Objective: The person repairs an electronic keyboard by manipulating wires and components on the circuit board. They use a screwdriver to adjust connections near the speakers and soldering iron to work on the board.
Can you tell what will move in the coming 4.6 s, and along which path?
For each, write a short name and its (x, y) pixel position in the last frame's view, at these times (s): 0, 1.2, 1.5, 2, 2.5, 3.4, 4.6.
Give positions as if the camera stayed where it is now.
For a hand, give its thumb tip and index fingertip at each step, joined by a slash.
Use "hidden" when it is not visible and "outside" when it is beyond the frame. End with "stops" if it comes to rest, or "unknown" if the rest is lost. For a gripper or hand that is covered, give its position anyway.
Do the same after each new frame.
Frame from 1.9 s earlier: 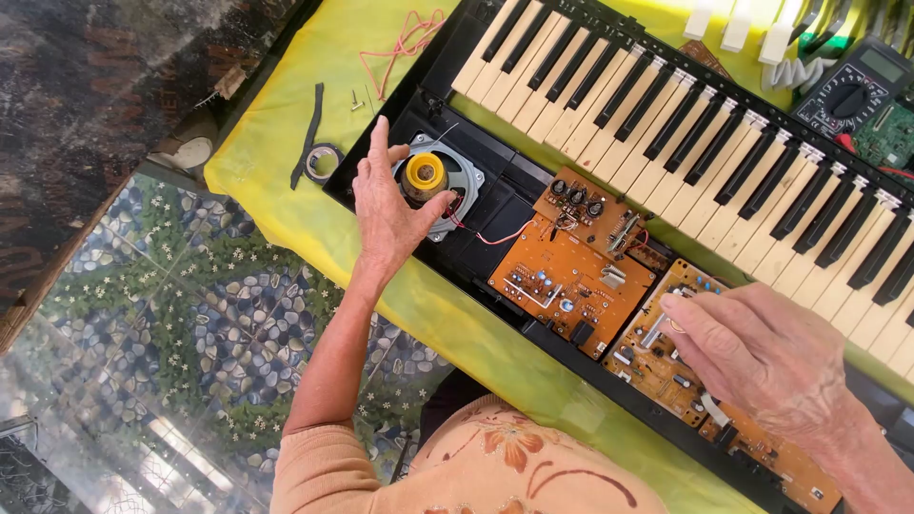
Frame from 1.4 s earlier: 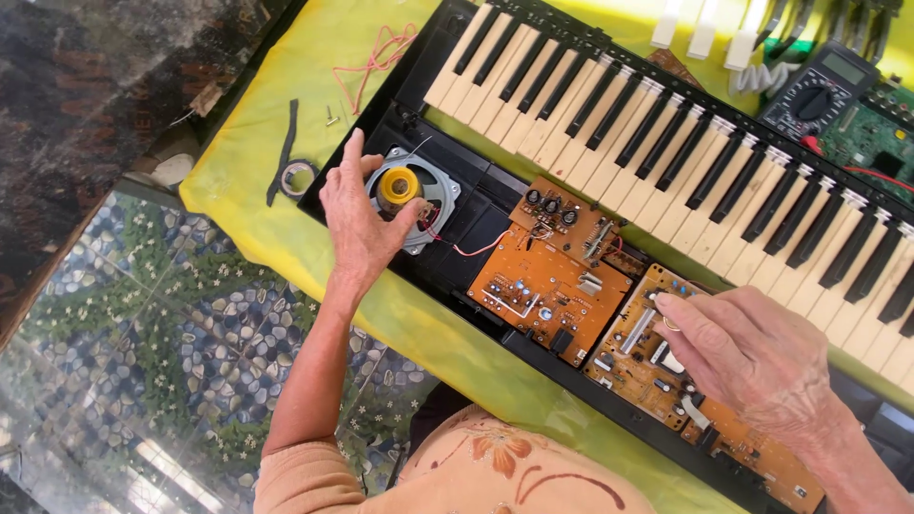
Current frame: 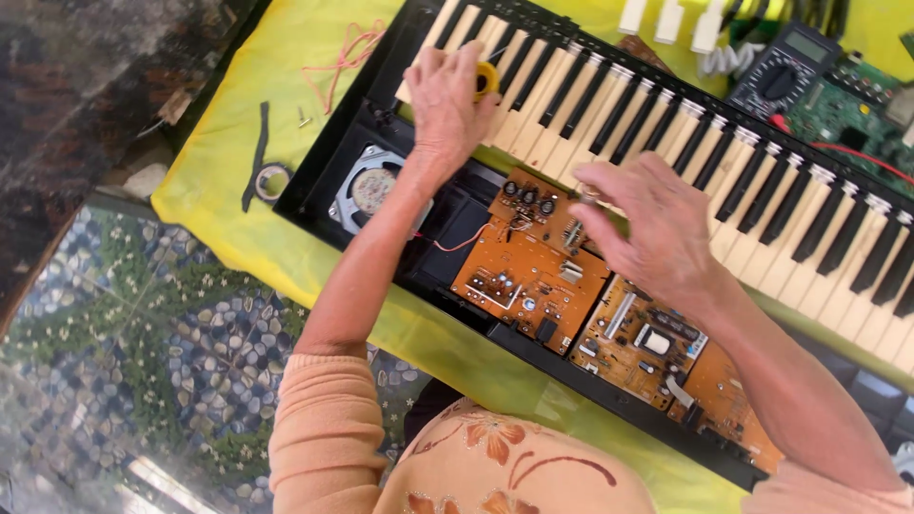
clear-handled tester screwdriver: (588, 197) (406, 127) (394, 107) (376, 110) (368, 116) hidden hidden
left hand: (492, 96)/(478, 52) (410, 163)/(412, 151) (404, 145)/(390, 141) (381, 140)/(377, 137) (376, 138)/(369, 141) (351, 133)/(335, 161) (354, 124)/(340, 151)
right hand: (575, 195)/(586, 176) (391, 141)/(390, 114) (382, 119)/(379, 93) (361, 121)/(363, 103) (352, 125)/(352, 104) (321, 109)/(331, 108) (336, 108)/(329, 98)

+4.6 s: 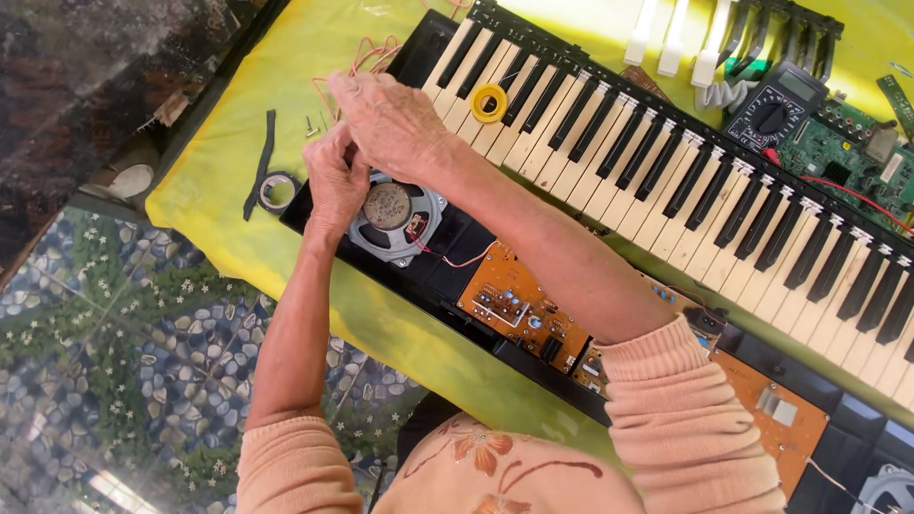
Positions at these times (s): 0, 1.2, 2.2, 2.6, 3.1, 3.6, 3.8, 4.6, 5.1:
clear-handled tester screwdriver: hidden hidden hidden hidden hidden (733, 282) (721, 276) (642, 243) (630, 238)
left hand: (375, 133)/(359, 159) (367, 156)/(349, 182) (360, 159)/(359, 176) (371, 157)/(369, 175) (448, 179)/(458, 181) (498, 209)/(515, 204) stops
right hand: (356, 116)/(350, 106) (336, 135)/(315, 96) (365, 128)/(345, 97) (365, 143)/(358, 117) (533, 153)/(580, 138) (737, 273)/(749, 264) (731, 272)/(735, 257) (619, 242)/(635, 234) (605, 238)/(622, 232)

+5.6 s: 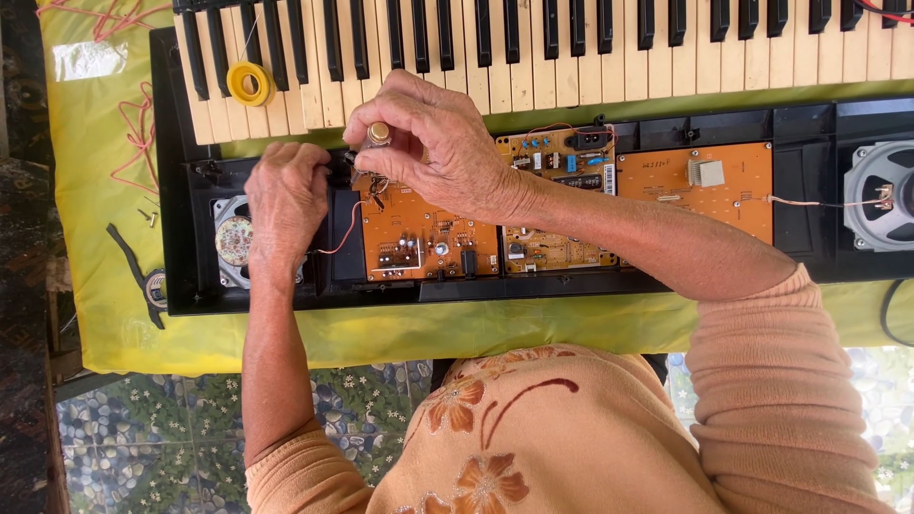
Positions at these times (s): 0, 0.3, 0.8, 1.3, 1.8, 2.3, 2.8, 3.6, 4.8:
clear-handled tester screwdriver: (373, 140) (366, 145) (299, 207) (282, 208) (334, 175) (716, 136) (816, 236) (868, 257) (600, 200)
left hand: (316, 168)/(323, 160) (272, 175)/(277, 170) (254, 227)/(259, 228) (270, 212)/(272, 208) (305, 194)/(305, 187) (324, 166)/(311, 165) (324, 174)/(309, 168) (309, 172)/(301, 172) (555, 194)/(562, 192)
right hand: (353, 157)/(353, 140) (340, 165)/(343, 143) (294, 219)/(274, 202) (276, 220)/(266, 202) (317, 188)/(324, 163) (754, 150)/(760, 130) (869, 262)/(855, 245) outside (576, 185)/(569, 178)

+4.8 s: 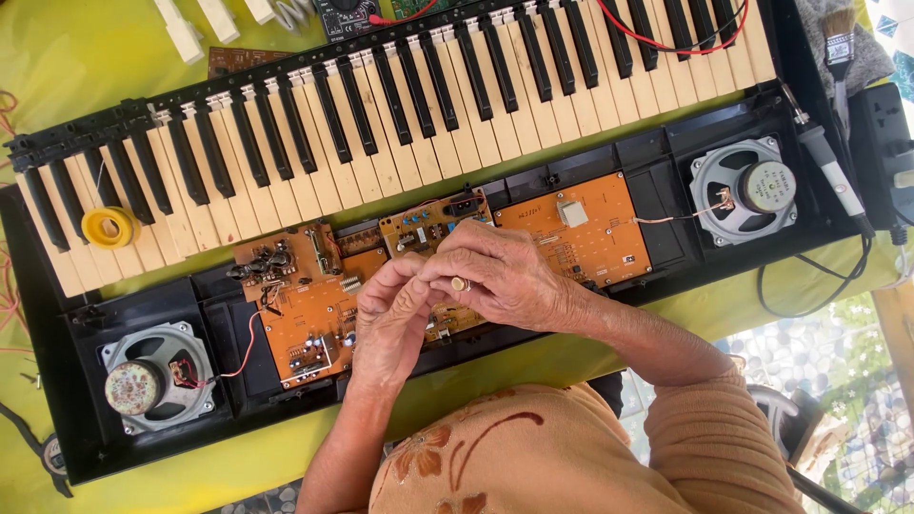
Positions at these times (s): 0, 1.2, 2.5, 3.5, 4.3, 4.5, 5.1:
clear-handled tester screwdriver: (454, 286) (468, 311) (494, 320) (487, 319) (477, 322) (479, 325) (472, 322)
small metal screw: hidden (422, 316) (403, 320) (403, 313) (401, 315) stops
left hand: (426, 276)/(433, 271) (424, 320)/(428, 302) (403, 319)/(401, 318) (384, 316)/(399, 301) (407, 316)/(400, 310) (407, 320)/(400, 314) (409, 320)/(404, 317)
right hand: (430, 276)/(420, 272) (439, 325)/(427, 303) (516, 341)/(510, 326) (489, 325)/(480, 313) (482, 327)/(472, 317) (481, 328)/(471, 317) (467, 327)/(464, 314)

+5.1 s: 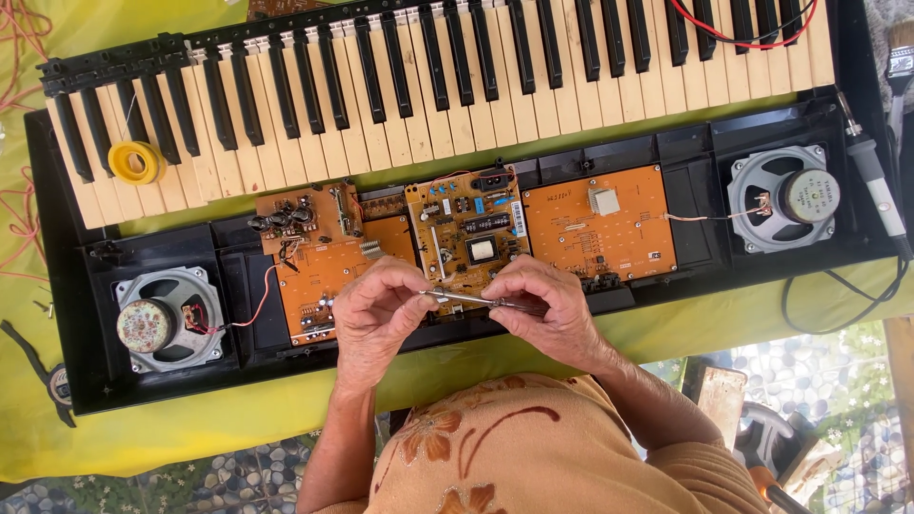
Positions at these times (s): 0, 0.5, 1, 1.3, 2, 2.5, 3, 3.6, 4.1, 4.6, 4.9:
clear-handled tester screwdriver: (494, 301) (491, 303) (491, 323) (492, 328) (491, 317) stops
small metal screw: (423, 293) (421, 291) (418, 307) (422, 315) (422, 305) stops
left hand: (432, 292)/(427, 288) (429, 292)/(429, 285) (421, 305)/(421, 298) (423, 312)/(423, 305) (428, 304)/(428, 295) (421, 305)/(419, 297) (420, 302)/(422, 295) (423, 298)/(425, 291) (421, 294)/(425, 288) (413, 298)/(423, 296) (423, 296)/(426, 292)
right hand: (488, 306)/(488, 293) (485, 309)/(486, 291) (490, 327)/(489, 314) (488, 329)/(487, 318) (488, 319)/(486, 307) (488, 317)/(485, 306) (490, 316)/(486, 304) stops

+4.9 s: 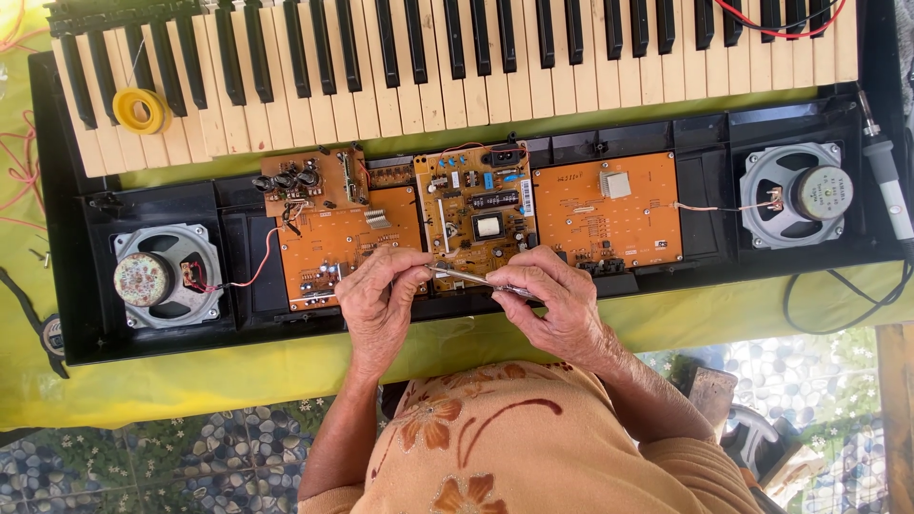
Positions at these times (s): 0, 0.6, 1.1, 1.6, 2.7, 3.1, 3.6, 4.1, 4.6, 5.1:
clear-handled tester screwdriver: (496, 284) (496, 285) (495, 285) (491, 283) (386, 334) (381, 288) (382, 239) (427, 201) (429, 198) (421, 209)
left hand: (427, 263)/(431, 260) (421, 262)/(428, 262) (415, 261)/(424, 261) (419, 261)/(426, 261) (373, 316)/(383, 302) (374, 277)/(382, 268) (309, 238)/(314, 221) (87, 233)/(91, 228) (105, 237)/(113, 235) (109, 236)/(110, 248)
right hand: (497, 285)/(492, 277) (497, 286)/(492, 276) (496, 287)/(492, 277) (497, 289)/(492, 274) (370, 336)/(363, 311) (368, 287)/(359, 272) (367, 243)/(352, 223) (427, 209)/(423, 203) (429, 204)/(424, 200) (425, 213)/(420, 209)

